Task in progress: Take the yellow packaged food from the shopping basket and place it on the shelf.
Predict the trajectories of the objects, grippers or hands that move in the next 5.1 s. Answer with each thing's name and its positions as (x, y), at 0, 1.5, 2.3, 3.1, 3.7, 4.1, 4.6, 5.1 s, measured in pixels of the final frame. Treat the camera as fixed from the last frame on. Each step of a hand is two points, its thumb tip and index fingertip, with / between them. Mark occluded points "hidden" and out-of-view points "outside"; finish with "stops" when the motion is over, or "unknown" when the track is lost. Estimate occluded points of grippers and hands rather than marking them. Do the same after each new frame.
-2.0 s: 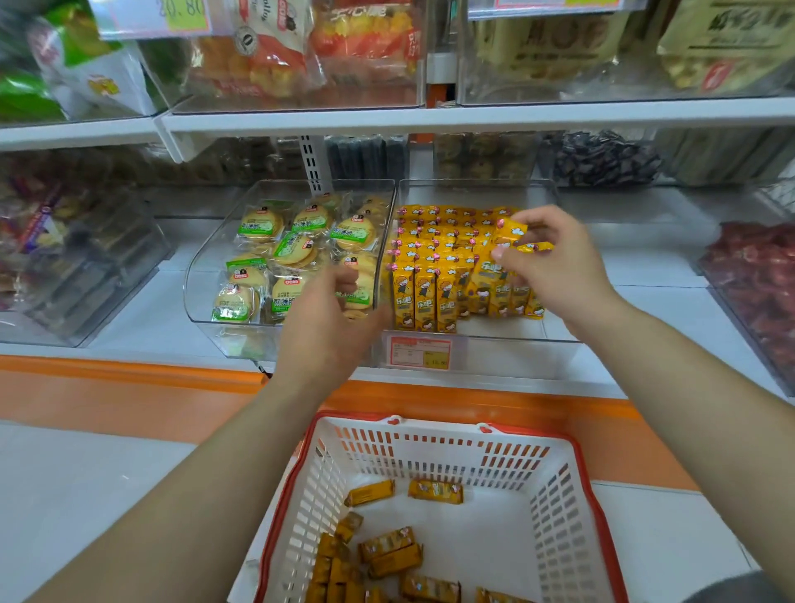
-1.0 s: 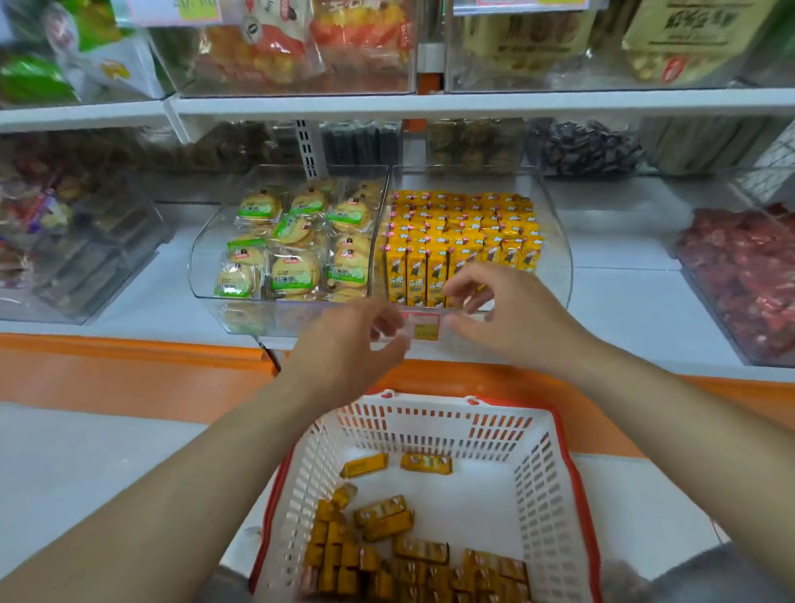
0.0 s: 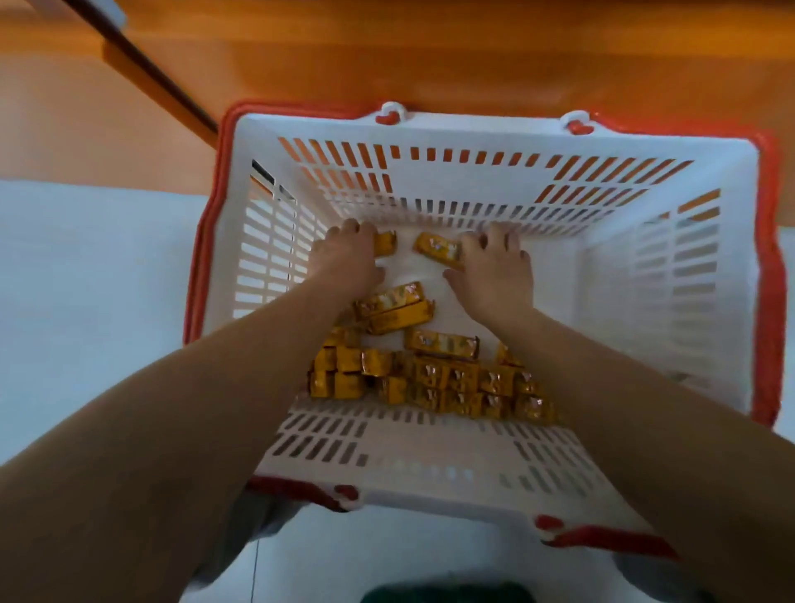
yellow snack packet: (442, 250) (459, 322) hidden hidden hidden hidden hidden hidden
yellow snack packet: (442, 343) (463, 343) hidden hidden hidden hidden hidden hidden
yellow snack packet: (379, 244) (400, 272) hidden hidden hidden hidden hidden hidden
left hand: (377, 269)/(366, 233) (414, 299)/(394, 276) unknown
right hand: (450, 271)/(469, 247) (455, 343)/(458, 318) unknown

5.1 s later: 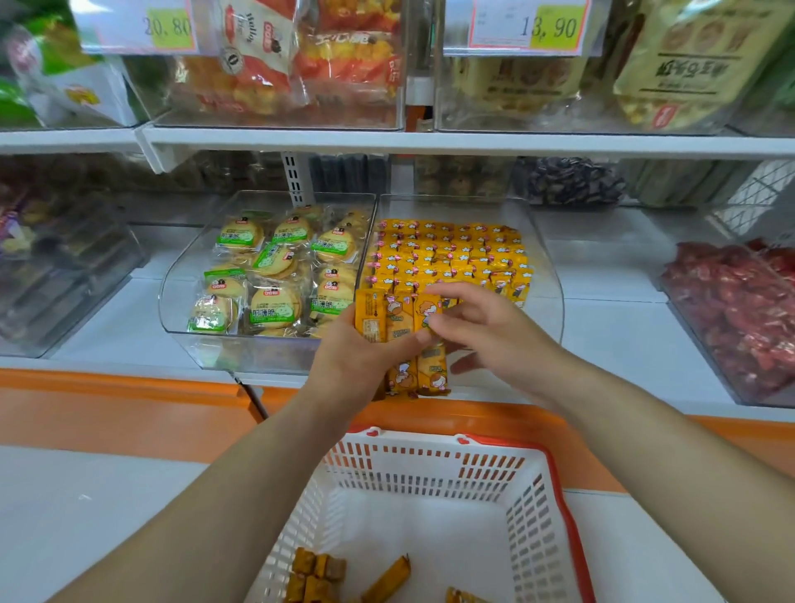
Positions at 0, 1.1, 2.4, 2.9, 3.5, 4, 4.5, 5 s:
yellow snack packet: (431, 346) (489, 316) hidden (490, 314) stops
yellow snack packet: (400, 342) (412, 358) (476, 337) (522, 287) (520, 315) stops
yellow snack packet: (369, 326) (382, 341) (389, 329) (403, 338) (418, 341) (472, 321) (479, 320) (481, 324)
left hand: (428, 334)/(411, 313) (420, 340)/(412, 325) (424, 308)/(419, 312) (428, 319)/(424, 321) (439, 346)/(427, 313) (468, 333)/(453, 308) (469, 331)/(463, 321) (477, 306)/(450, 287)
right hand: (427, 314)/(419, 289) (485, 294)/(487, 274) (459, 333)/(450, 285) (527, 287)/(524, 263) (520, 274)/(521, 258) (492, 315)/(487, 299) (501, 299)/(500, 297) (490, 317)/(493, 310)

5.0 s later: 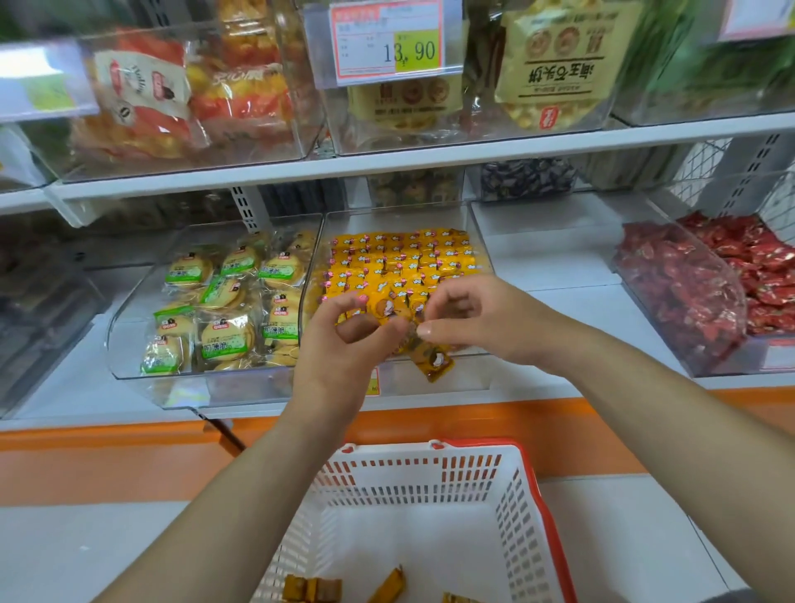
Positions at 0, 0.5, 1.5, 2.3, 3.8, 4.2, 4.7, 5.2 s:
yellow snack packet: (465, 318) (465, 318) (465, 318) (465, 318) (467, 299) (474, 284) (470, 301) (471, 307)
yellow snack packet: (412, 336) (491, 260) (448, 271) (451, 284) (446, 283) (446, 285) (453, 309) (453, 309)
left hand: (405, 319)/(382, 302) (450, 316)/(440, 277) (442, 317)/(429, 280) (457, 314)/(440, 250) (452, 300)/(440, 252) (453, 301)/(442, 253) (453, 317)/(442, 269) (447, 326)/(456, 262)
right hand: (419, 328)/(421, 321) (494, 259)/(509, 230) (453, 268)/(458, 247) (456, 284)/(455, 265) (476, 291)/(466, 281) (478, 273)/(451, 253) (480, 274)/(462, 261) (461, 289)/(457, 260)

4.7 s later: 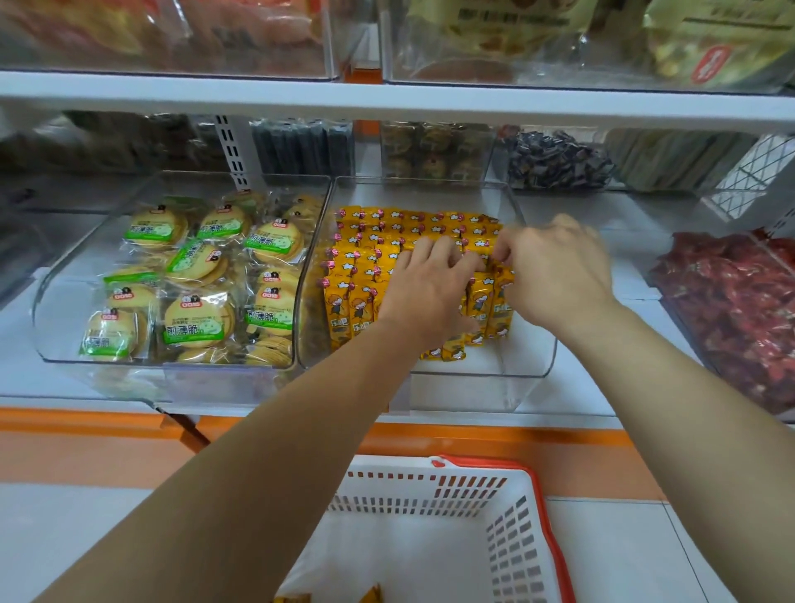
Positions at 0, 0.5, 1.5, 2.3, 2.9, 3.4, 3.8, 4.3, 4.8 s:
yellow snack packet: (371, 596) (371, 596) (371, 596) (371, 596) (368, 599) outside outside (368, 541) (322, 461)
yellow snack packet: hidden hidden hidden outside outside outside outside (438, 578) (490, 553)
yellow snack packet: hidden hidden hidden hidden hidden hidden outside outside (434, 556)
yellow snack packet: hidden hidden hidden hidden hidden hidden outside (369, 597) (344, 545)
left hand: (478, 321)/(472, 261) (470, 331)/(489, 256) (502, 329)/(503, 245) (355, 575)/(345, 548) outside/(354, 584) outside outside (395, 556)/(371, 559) (376, 477)/(372, 492)
right hand: (522, 274)/(501, 255) (500, 291)/(497, 254) (503, 339)/(532, 249) (403, 581)/(406, 546) outside outside outside outside/(435, 582) (442, 591)/(428, 509)

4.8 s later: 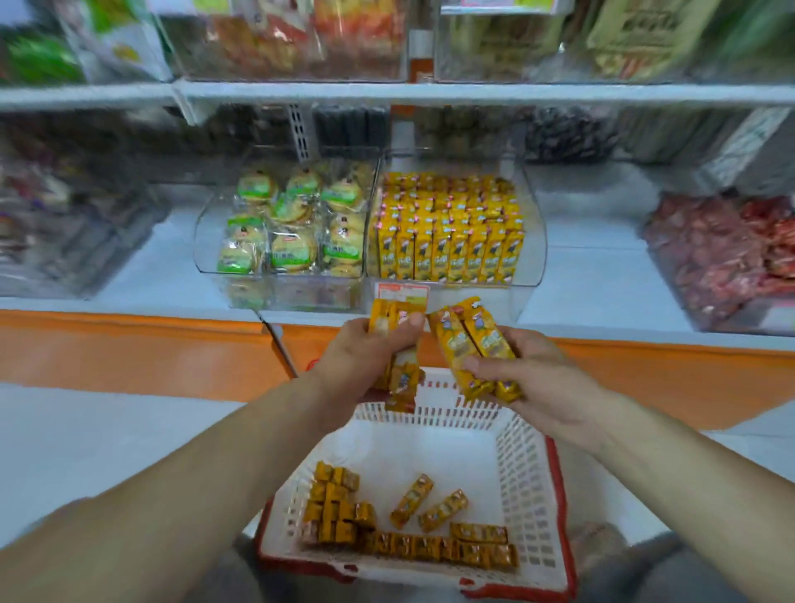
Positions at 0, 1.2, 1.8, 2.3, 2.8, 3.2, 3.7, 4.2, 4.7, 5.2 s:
yellow snack packet: (383, 336) (295, 266) (285, 265) (332, 274) (369, 286) (327, 269) (314, 263) (380, 280) (365, 280) (362, 280)
yellow snack packet: (489, 346) (430, 252) (385, 253) stops
yellow snack packet: (458, 353) (343, 263) (322, 265) (378, 272) (439, 279) (414, 250) (402, 257) stops
yellow snack packet: (405, 361) (316, 270) (294, 272) (350, 279) (388, 302) (343, 277) (329, 269) (404, 275) (420, 267) (432, 248)
left hand: (425, 319)/(420, 338) (342, 259)/(326, 250) (321, 259)/(307, 248) (373, 264)/(365, 259) (411, 291)/(403, 285) (365, 261)/(357, 263) (346, 253)/(343, 254) (399, 271)/(408, 256) (385, 276)/(380, 264) (372, 275)/(358, 259)
right hand: (463, 368)/(455, 343) (429, 232)/(452, 215) (380, 257)/(386, 236) (390, 254)/(381, 222) (440, 261)/(446, 237) (412, 246)/(416, 223) (400, 255)/(410, 231) (404, 280)/(412, 255) (416, 273)/(416, 244) (435, 246)/(438, 219)

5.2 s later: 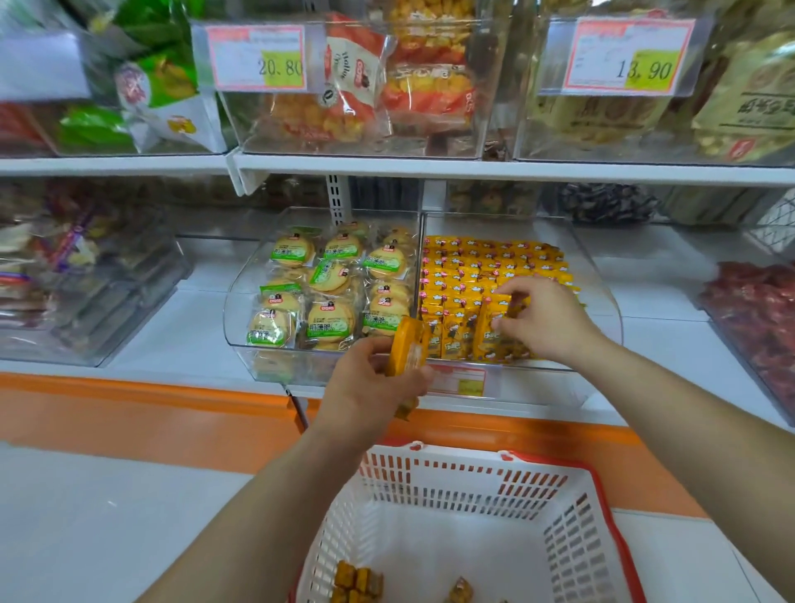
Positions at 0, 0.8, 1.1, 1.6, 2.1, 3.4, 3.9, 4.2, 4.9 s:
yellow snack packet: (406, 358) (468, 369) (510, 388) (505, 379) (511, 324) (487, 318) hidden hidden hidden
yellow snack packet: (489, 327) (476, 333) (471, 335) (471, 335) (471, 335) (471, 335) hidden hidden hidden
yellow snack packet: (458, 592) (458, 592) (458, 592) (458, 592) (458, 592) (458, 592) (459, 591) (459, 592) outside
left hand: (431, 364)/(412, 342) (493, 378)/(482, 346) (542, 405)/(526, 362) (508, 368)/(483, 341) (448, 331)/(424, 304) (440, 577)/(423, 548) outside/(444, 583) (458, 602)/(442, 593) outside
right hand: (489, 323)/(492, 293) (523, 324)/(514, 329) (534, 358)/(534, 369) (525, 378)/(532, 378) (519, 321)/(535, 286) (496, 558)/(494, 538) outside outside outside

